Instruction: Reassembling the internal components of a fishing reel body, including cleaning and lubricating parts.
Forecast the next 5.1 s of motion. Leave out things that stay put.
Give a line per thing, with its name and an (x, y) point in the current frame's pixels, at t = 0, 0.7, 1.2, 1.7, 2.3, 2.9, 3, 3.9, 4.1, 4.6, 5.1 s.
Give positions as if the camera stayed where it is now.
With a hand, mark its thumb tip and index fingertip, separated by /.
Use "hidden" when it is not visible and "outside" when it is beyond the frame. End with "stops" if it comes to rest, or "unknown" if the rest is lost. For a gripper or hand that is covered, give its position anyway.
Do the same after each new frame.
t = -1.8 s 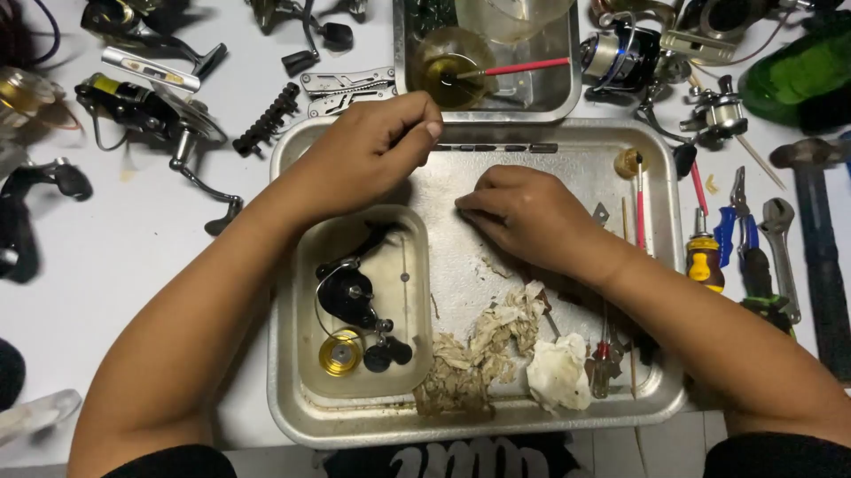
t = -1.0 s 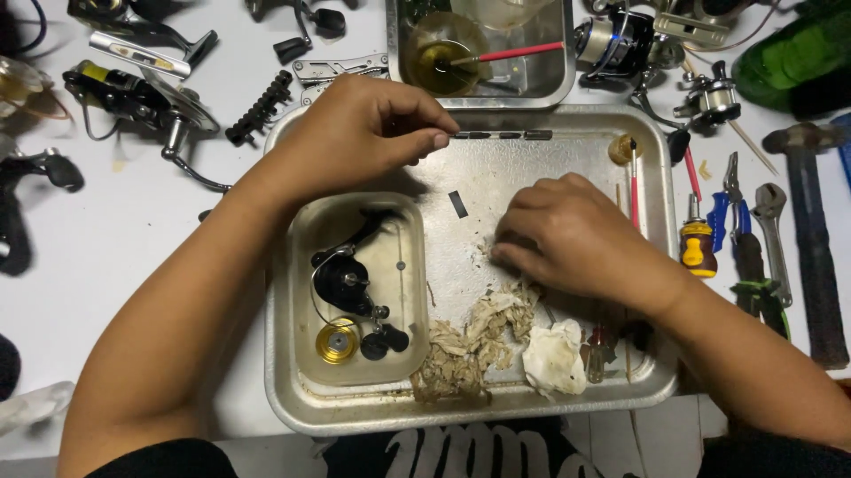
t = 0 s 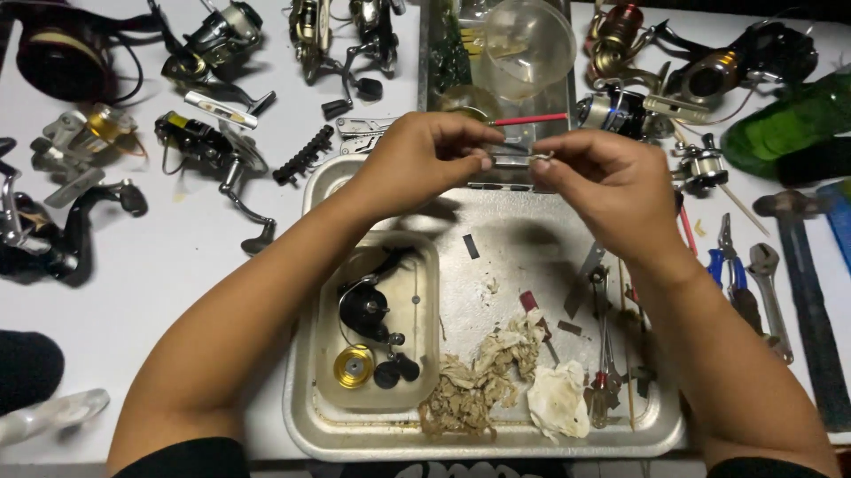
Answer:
small scrap of tissue: (540, 157) (514, 165) (502, 184) (502, 182) (506, 178) hidden hidden (516, 162) (511, 169) (520, 169) (511, 169)
tiny thin metal reel part: (511, 147) (502, 160) (486, 164) (482, 161) hidden hidden hidden (507, 167) (508, 165) (510, 161) (506, 155)
left hand: (488, 166)/(503, 140) (486, 181)/(516, 115) (465, 180)/(492, 153) (464, 178)/(488, 158) (499, 177)/(518, 167) (502, 198)/(514, 175) (504, 199)/(514, 179) (500, 166)/(518, 118) (498, 169)/(510, 112) (489, 191)/(513, 156) (490, 183)/(511, 152)
right hand: (535, 170)/(535, 145) (510, 165)/(506, 156) (505, 186)/(502, 178) (502, 180)/(490, 171) (508, 181)/(503, 164) (506, 189)/(508, 145) (507, 188)/(511, 143) (515, 171)/(518, 150) (514, 172)/(515, 158) (522, 168)/(524, 170) (515, 168)/(511, 172)

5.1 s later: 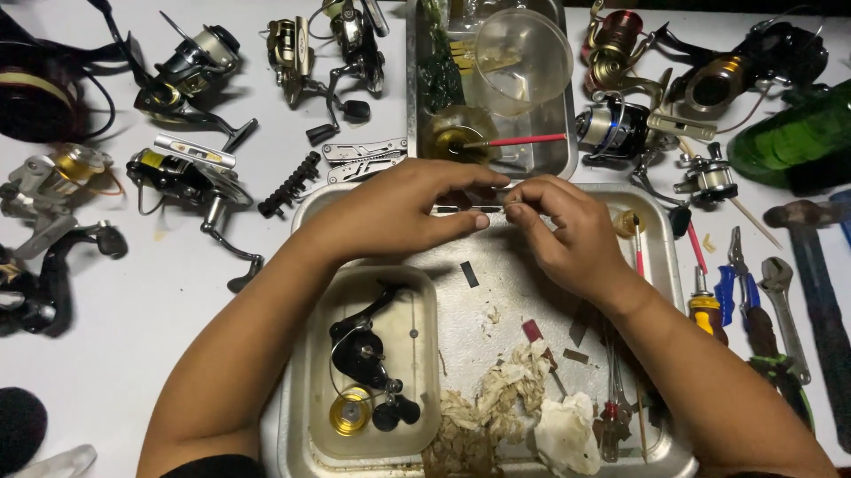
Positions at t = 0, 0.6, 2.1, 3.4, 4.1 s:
small scrap of tissue: (507, 199) (587, 151) hidden hidden hidden
left hand: (484, 222)/(506, 185) (477, 205)/(501, 176) (470, 197)/(480, 182) (470, 199)/(483, 166) (477, 221)/(487, 186)
right hand: (511, 200)/(507, 203) (598, 151)/(589, 164) (657, 66)/(656, 81) (476, 201)/(467, 183) (478, 201)/(479, 193)

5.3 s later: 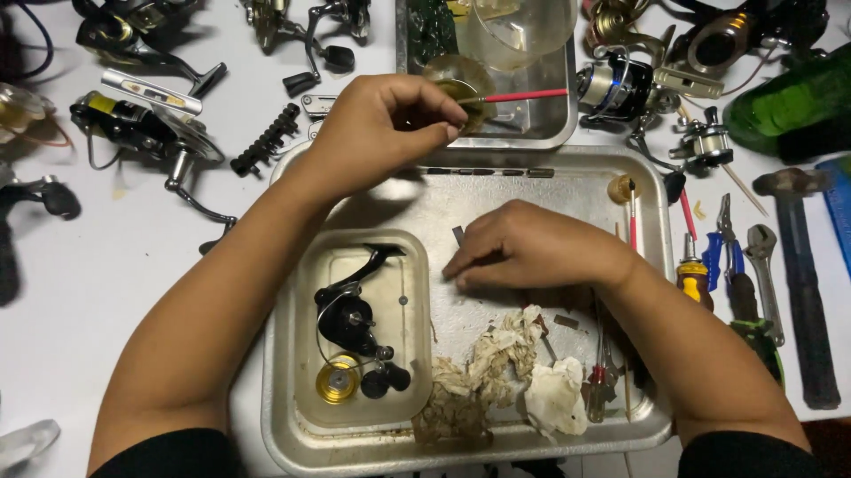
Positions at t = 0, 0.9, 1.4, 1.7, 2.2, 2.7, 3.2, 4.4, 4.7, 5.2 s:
small dark sandpaper strip: (459, 235) (473, 211) (483, 154) (489, 127) (484, 148) (491, 151) (467, 170) (487, 153) (492, 148) (484, 150)
left hand: (459, 131)/(463, 120) (450, 126)/(464, 105) (461, 162)/(473, 119) (462, 151)/(475, 102) (464, 152)/(479, 106) (477, 156)/(494, 105) (428, 188)/(443, 175) (493, 182)/(494, 170) (487, 172)/(479, 165) (485, 171)/(476, 167)
right hand: (457, 287)/(439, 280) (481, 210)/(479, 201) (491, 165)/(489, 151) (499, 157)/(500, 133) (485, 159)/(495, 141) (487, 162)/(499, 145) (480, 186)/(477, 170) (487, 186)/(511, 119) (500, 174)/(500, 135) (503, 165)/(490, 144)

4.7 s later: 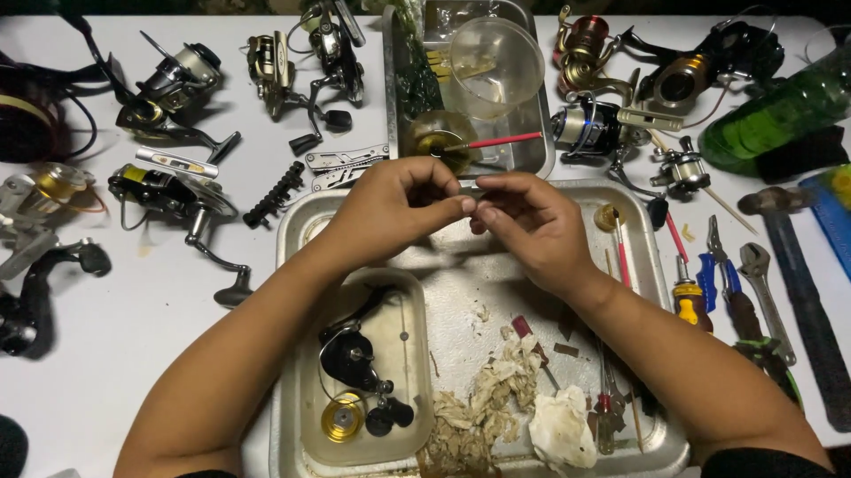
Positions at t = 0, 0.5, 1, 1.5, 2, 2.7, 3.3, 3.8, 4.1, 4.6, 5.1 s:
left hand: (469, 211)/(462, 205) (468, 210)/(459, 207) (465, 214)/(460, 206) (465, 215)/(461, 209) (468, 210)/(463, 208) (464, 210)/(457, 208) (460, 196)/(456, 191) (450, 181)/(448, 178) (449, 185)/(447, 182) (457, 200)/(455, 194) (464, 213)/(458, 207)
right hand: (482, 212)/(480, 178) (484, 204)/(472, 186) (481, 205)/(469, 192) (482, 205)/(468, 195) (479, 209)/(470, 195) (497, 189)/(487, 174) (490, 225)/(475, 210) (478, 243)/(457, 215) (471, 227)/(463, 209) (481, 199)/(472, 182) (479, 201)/(473, 184)

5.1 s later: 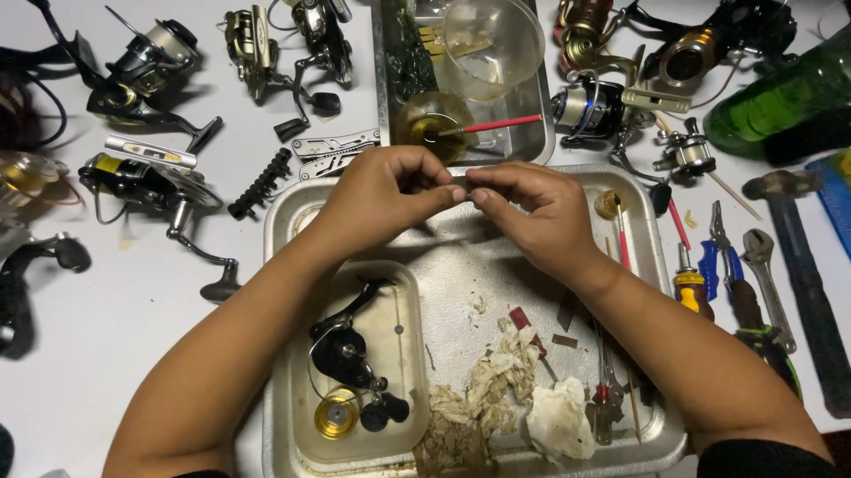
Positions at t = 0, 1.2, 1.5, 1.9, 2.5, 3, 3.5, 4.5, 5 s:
left hand: (460, 203)/(454, 196) (458, 205)/(461, 198) (456, 205)/(455, 197) (451, 195)/(452, 189) (451, 192)/(453, 188) (445, 177)/(446, 175) (439, 169)/(442, 167) (451, 183)/(452, 183) (446, 179)/(453, 175)
right hand: (476, 191)/(470, 173) (468, 195)/(468, 190) (471, 193)/(465, 185) (478, 186)/(467, 171) (474, 193)/(465, 176) (477, 184)/(469, 164) (478, 184)/(470, 166) (474, 185)/(465, 163) (469, 167)/(457, 152)

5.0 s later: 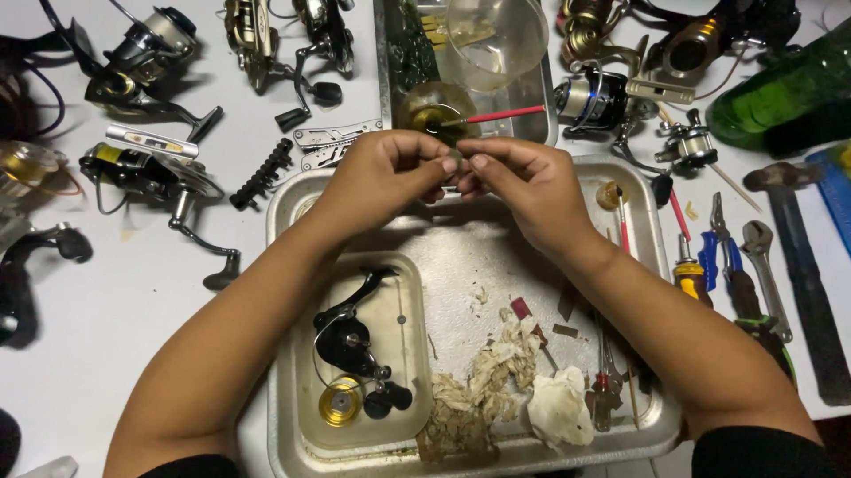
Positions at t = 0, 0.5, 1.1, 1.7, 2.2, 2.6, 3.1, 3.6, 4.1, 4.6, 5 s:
small dark sandpaper strip: (456, 157) (463, 164) (469, 166) (474, 169) (471, 176) (468, 177) (468, 174) (471, 175) (474, 173) (467, 161) (460, 154)
left hand: (451, 169)/(458, 165) (455, 165)/(463, 174) (458, 167)/(465, 164) (464, 180)/(470, 167) (456, 179)/(456, 132) (459, 183)/(463, 138) (460, 187)/(466, 117) (463, 189)/(475, 143) (466, 181)/(472, 173) (455, 168)/(455, 173) (458, 167)/(451, 163)
right hand: (475, 157)/(462, 142) (467, 173)/(465, 158) (475, 176)/(479, 169) (485, 170)/(487, 166) (481, 176)/(482, 169) (464, 185)/(463, 187) (475, 186)/(472, 178) (476, 186)/(472, 179) (474, 183)/(473, 185) (486, 162)/(478, 152) (485, 162)/(479, 147)

